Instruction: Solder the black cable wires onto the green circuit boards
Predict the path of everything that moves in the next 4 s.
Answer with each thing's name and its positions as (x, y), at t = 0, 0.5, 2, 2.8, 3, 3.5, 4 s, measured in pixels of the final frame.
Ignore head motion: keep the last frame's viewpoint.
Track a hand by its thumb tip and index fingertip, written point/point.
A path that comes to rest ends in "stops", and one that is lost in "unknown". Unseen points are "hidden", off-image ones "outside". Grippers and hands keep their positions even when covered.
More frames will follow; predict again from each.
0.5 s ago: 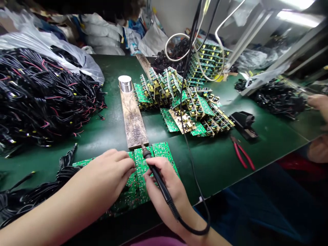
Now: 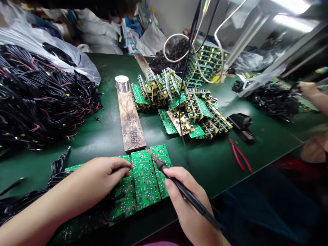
black soldering iron: (182, 189) (187, 195) (184, 195) (192, 196) (191, 195) (181, 185) (178, 193)
left hand: (129, 167)/(133, 170) (128, 169)/(124, 177) (128, 172)/(124, 181) (131, 175)/(130, 182) (130, 173)/(126, 180) stops
right hand: (167, 179)/(163, 175) (174, 186)/(168, 181) (168, 184)/(163, 183) (179, 186)/(174, 186) (175, 185)/(170, 185) (169, 177)/(165, 181) (164, 184)/(160, 186)

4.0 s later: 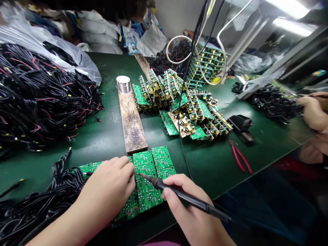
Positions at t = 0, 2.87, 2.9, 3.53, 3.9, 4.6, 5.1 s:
black soldering iron: (182, 195) hidden hidden (200, 196) (202, 189) (194, 182) (154, 172)
left hand: (131, 173)/(128, 180) (23, 167)/(32, 160) (26, 167)/(36, 162) (108, 157)/(114, 151) (119, 151)/(115, 159) (125, 162)/(123, 168) (130, 159)/(129, 163)

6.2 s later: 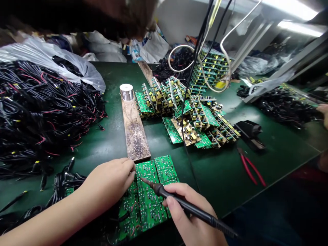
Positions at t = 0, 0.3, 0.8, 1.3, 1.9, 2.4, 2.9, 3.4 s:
black soldering iron: (182, 203) (180, 196) (177, 200) (189, 202) (187, 197) (181, 190) (181, 188) (178, 193)
right hand: (169, 196)/(162, 193) (167, 189)/(161, 189) (165, 191)/(158, 189) (174, 192)/(169, 187) (174, 188)/(168, 185) (171, 182)/(164, 183) (170, 177)/(164, 181) (165, 183)/(159, 184)

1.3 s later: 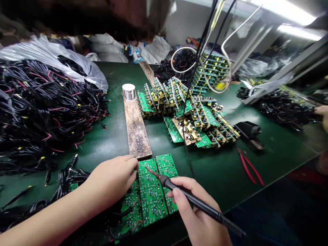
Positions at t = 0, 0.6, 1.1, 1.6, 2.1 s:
black soldering iron: (190, 197) (188, 193) (182, 187) (182, 184) (179, 189)
right hand: (176, 187)/(170, 183) (175, 184)/(169, 181) (172, 179)/(165, 179) (171, 174)/(165, 178) (166, 180)/(160, 181)

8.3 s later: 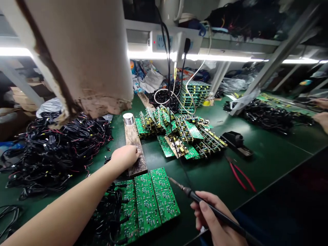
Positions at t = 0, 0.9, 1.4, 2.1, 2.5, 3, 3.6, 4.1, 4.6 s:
black soldering iron: (210, 208) (189, 215) (189, 219) outside outside outside (196, 223) (184, 223) (185, 229)
green circuit board panel: (138, 205) (138, 205) (138, 205) (138, 205) (138, 205) (138, 205) (138, 205) (138, 205) (148, 193)
bundled black cable: (109, 161) (133, 191) (133, 192) (135, 194) (135, 194) (135, 194) (135, 194) (139, 191) (136, 194)
left hand: (141, 155)/(135, 153) (160, 217)/(159, 226) (160, 218)/(161, 226) (155, 222)/(152, 233) (155, 221)/(152, 235) (153, 222)/(151, 237) (154, 221)/(152, 232) (156, 216)/(156, 221) (156, 218)/(155, 228)
right hand: (200, 197)/(193, 195) (172, 210)/(171, 194) (171, 215)/(173, 199) (214, 232)/(206, 229) (201, 241)/(195, 235) (201, 244)/(194, 238) (187, 220)/(185, 205) (176, 217)/(174, 202) (178, 220)/(175, 205)

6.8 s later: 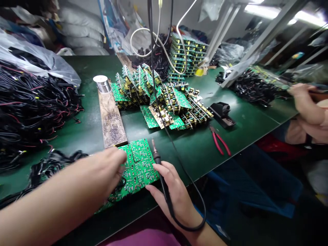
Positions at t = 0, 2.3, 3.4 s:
black soldering iron: (163, 181) (139, 127) (161, 170)
bundled black cable: (120, 184) (118, 152) (118, 156)
left hand: (113, 165)/(117, 168) (116, 170)/(124, 172) (131, 174)/(133, 173)
right hand: (151, 184)/(153, 166) (128, 126)/(126, 124) (146, 165)/(143, 153)

